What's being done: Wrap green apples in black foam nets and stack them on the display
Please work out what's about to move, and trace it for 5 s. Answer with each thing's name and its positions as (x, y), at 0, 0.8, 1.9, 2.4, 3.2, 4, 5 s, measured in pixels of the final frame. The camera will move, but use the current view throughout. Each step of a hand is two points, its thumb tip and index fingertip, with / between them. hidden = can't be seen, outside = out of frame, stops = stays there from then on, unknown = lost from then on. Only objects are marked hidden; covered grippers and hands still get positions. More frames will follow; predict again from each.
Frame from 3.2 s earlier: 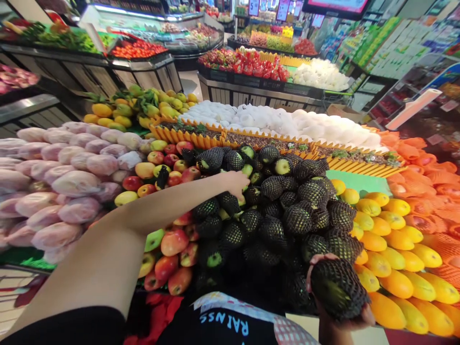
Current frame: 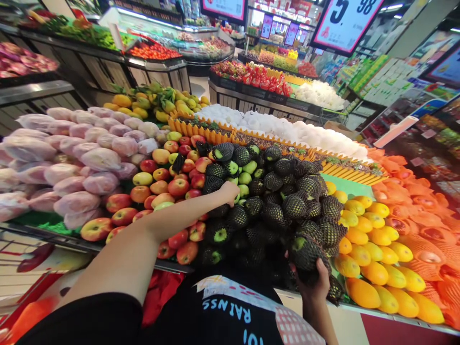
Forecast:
green apple in black foam net: (305, 254) (236, 216) hidden hidden hidden hidden hidden
green apple: (236, 195) (224, 173) (246, 234) (247, 234) hidden (248, 245) (248, 245)
black foam net: hidden hidden (236, 220) (234, 230) (248, 234) (234, 278) (255, 276)
left hand: (231, 206)/(236, 196) (228, 175)/(221, 167) (240, 228)/(246, 212) (231, 231)/(235, 210) (243, 235)/(245, 220) (243, 267)/(246, 262) (248, 275)/(250, 261)

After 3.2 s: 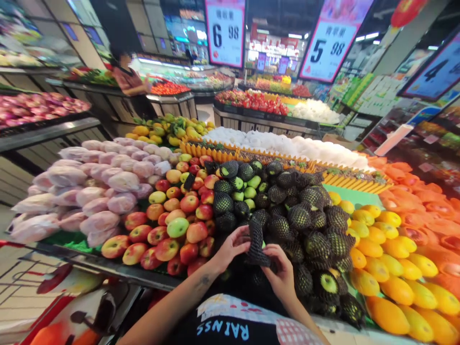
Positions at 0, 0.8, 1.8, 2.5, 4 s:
green apple: hidden (257, 256) (257, 256) (256, 264) (263, 264)
black foam net: (256, 244) (245, 287) (265, 286) (256, 266) (265, 270)
left hand: (252, 245)/(252, 231) (253, 278)/(256, 273) (258, 286)/(259, 274) (250, 256)/(251, 262) (259, 255)/(259, 244)
right hand: (262, 262)/(263, 255) (256, 289)/(256, 264) (275, 265)/(269, 265) (262, 253)/(259, 247) (278, 322)/(269, 252)

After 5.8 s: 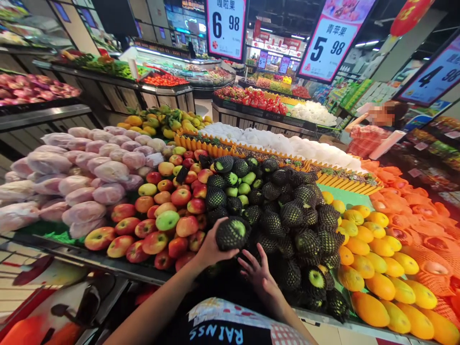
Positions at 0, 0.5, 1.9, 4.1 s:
green apple: (233, 233) (221, 215) (202, 216) (202, 216)
black foam net: (231, 235) (221, 216) (200, 217) (200, 217)
left hand: (236, 247)/(229, 220) (227, 222)/(219, 207) (192, 176)/(189, 179) unknown
right hand: (265, 282)/(258, 243) (265, 277)/(256, 244) (265, 270)/(251, 248) (269, 269)/(272, 266)

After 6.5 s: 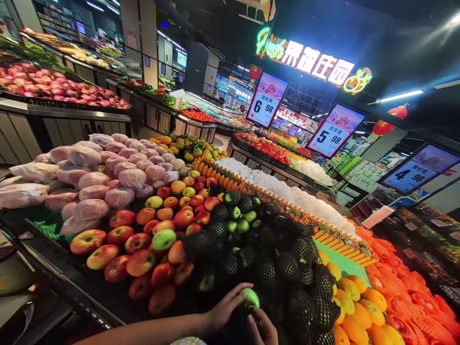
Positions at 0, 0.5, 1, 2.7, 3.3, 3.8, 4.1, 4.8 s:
green apple: (250, 298) (253, 306) (253, 330) (254, 325) (250, 243) (253, 239) (261, 238) (297, 247)
black foam net: (244, 321) (254, 326) (253, 334) (252, 321) (252, 246) (254, 238) (262, 238) (298, 245)
left hand: (248, 294)/(255, 289) (250, 327)/(260, 300) outside/(263, 328) (247, 331)/(263, 298) (249, 259)/(259, 232) (233, 240)/(247, 237) (238, 240)/(253, 236) (240, 253)/(240, 261)

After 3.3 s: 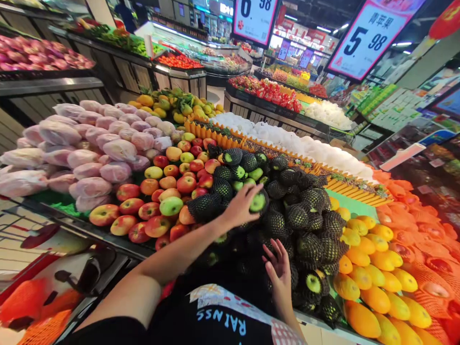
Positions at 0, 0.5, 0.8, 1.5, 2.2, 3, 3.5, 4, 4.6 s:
green apple: (206, 206) hidden hidden hidden hidden (197, 172) (179, 168) stops
black foam net: (205, 207) hidden hidden hidden hidden (197, 172) (179, 168) (176, 168) (176, 168)
green apple: (257, 201) (261, 196) (268, 195) (308, 200) (256, 217) hidden hidden hidden hidden
black foam net: (259, 203) (262, 195) (269, 195) (309, 198) (256, 216) hidden hidden hidden hidden
left hand: (256, 215)/(264, 190) (241, 198)/(255, 195) (246, 198)/(260, 193) (250, 209)/(250, 216) (250, 203)/(251, 209) (202, 184)/(191, 163) (175, 178)/(179, 164) (211, 175)/(206, 171) (223, 151)/(214, 152)
right hand: (267, 261)/(276, 242) (258, 219)/(250, 204) (264, 202)/(268, 184) (295, 200)/(316, 188) (261, 223)/(250, 205) (232, 253)/(229, 247) (235, 251)/(231, 250) (235, 247)/(231, 247) (238, 248)/(233, 243)

